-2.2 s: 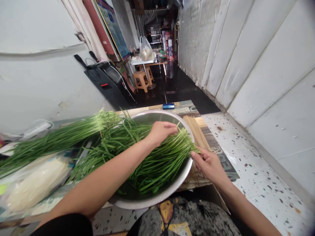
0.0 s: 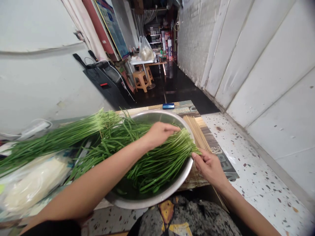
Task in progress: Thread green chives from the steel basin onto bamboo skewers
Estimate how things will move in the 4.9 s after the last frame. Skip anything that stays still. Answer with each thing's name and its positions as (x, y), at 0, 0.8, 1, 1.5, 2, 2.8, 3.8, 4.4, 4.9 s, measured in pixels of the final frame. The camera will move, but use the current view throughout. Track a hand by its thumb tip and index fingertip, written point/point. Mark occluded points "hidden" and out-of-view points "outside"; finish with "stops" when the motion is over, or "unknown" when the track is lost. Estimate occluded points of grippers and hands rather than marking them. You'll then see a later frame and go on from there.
bamboo skewer full of green chives: (167, 156) (167, 156) (168, 156) (168, 156) (167, 155) (166, 156) (156, 133) (179, 58) (145, 37)
small bunch of green chives: hidden hidden hidden hidden hidden hidden hidden (113, 162) (139, 153)
left hand: (173, 130)/(179, 127) (175, 126)/(177, 125) (177, 130)/(179, 128) (178, 129)/(178, 126) (177, 128)/(178, 126) (180, 130)/(180, 128) (156, 118)/(166, 107) (120, 116)/(125, 112) (147, 154)/(150, 137)
right hand: (193, 153)/(189, 154) (192, 153)/(188, 154) (191, 152)/(187, 152) (192, 152)/(189, 157) (192, 153)/(188, 155) (191, 152)/(189, 155) (193, 95)/(186, 100) unknown

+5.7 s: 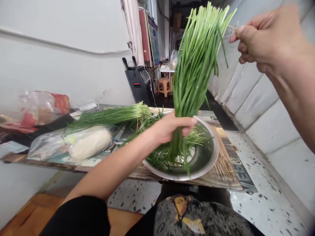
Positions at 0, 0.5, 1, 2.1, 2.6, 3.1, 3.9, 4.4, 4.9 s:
bamboo skewer full of green chives: (196, 69) (79, 44) (121, 112) (113, 115) stops
thin bamboo skewer: hidden hidden hidden hidden hidden hidden (217, 132) (187, 153) (184, 160)
small bunch of green chives: (172, 144) (172, 144) (172, 144) (173, 133) (172, 133) (175, 133) (174, 133) (174, 137) (179, 135)
left hand: (194, 118)/(191, 122) (59, 86)/(52, 81) (96, 112)/(99, 104) (175, 152)/(183, 146) (175, 168)/(181, 160) (173, 148)/(179, 143) (184, 149)/(185, 145) unknown
right hand: (236, 32)/(228, 41) (134, 63)/(127, 66) unknown

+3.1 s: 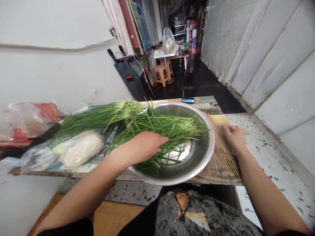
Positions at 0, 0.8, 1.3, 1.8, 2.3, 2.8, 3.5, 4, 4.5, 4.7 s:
thin bamboo skewer: hidden (213, 125) (179, 152) (176, 160) (173, 167) (174, 172) (207, 133) (203, 135) (212, 148) (212, 148)
small bunch of green chives: (165, 130) (165, 129) (163, 136) (168, 132) (167, 132) (168, 129) (168, 129) (167, 128) (171, 131) (171, 130)
left hand: (161, 149)/(169, 142) (178, 146)/(181, 140) unknown
right hand: (226, 127)/(224, 129) (207, 124)/(208, 110) (190, 151)/(186, 152) (188, 161)/(193, 166) (191, 170)/(196, 174) (187, 177)/(193, 181) (207, 143)/(206, 125) (195, 124)/(192, 121) (200, 126)/(198, 120) (200, 124)/(196, 121)

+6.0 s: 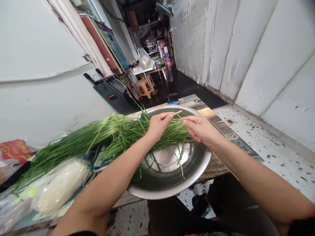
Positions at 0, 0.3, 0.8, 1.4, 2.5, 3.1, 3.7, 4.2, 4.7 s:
thin bamboo skewer: (206, 142) (207, 146) (208, 146) (207, 146) (211, 148) stops
small bunch of green chives: (163, 132) (164, 133) (165, 133) (164, 134) (171, 134) stops
left hand: (173, 115)/(174, 114) (175, 116)/(175, 115) (176, 116)/(174, 115) (176, 117)/(175, 114) (175, 122)/(177, 124) (178, 118)/(179, 117) (178, 118)/(179, 116) (178, 119)/(179, 117) (183, 124)/(185, 121)
right hand: (185, 122)/(178, 120) (184, 123)/(177, 122) (185, 122)/(178, 122) (185, 123)/(179, 124) (192, 129)/(194, 133) (190, 126)/(192, 131) stops

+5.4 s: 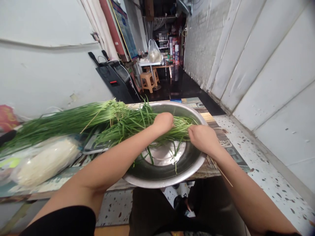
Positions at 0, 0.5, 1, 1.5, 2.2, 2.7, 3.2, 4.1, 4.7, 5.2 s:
left hand: (175, 125)/(172, 125) (175, 117)/(176, 119) (177, 118)/(180, 118) (179, 118)/(181, 118) (178, 119)/(180, 118) (178, 119)/(181, 118) (178, 119)/(181, 118) (179, 126)/(181, 125) (180, 116)/(181, 116) (180, 116)/(182, 118)

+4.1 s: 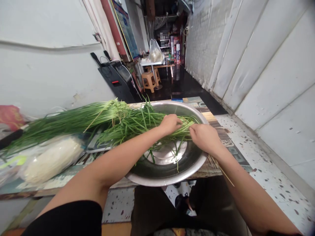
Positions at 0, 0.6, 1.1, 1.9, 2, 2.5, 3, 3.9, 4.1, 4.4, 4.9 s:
left hand: (181, 125)/(182, 124) (181, 115)/(182, 116) (181, 116)/(183, 118) (182, 117)/(183, 117) (183, 117)/(184, 117) (183, 118)/(186, 118) (180, 123)/(182, 123) (184, 117)/(183, 117) (184, 117)/(183, 117) (183, 117)/(183, 117) (173, 117)/(178, 117)

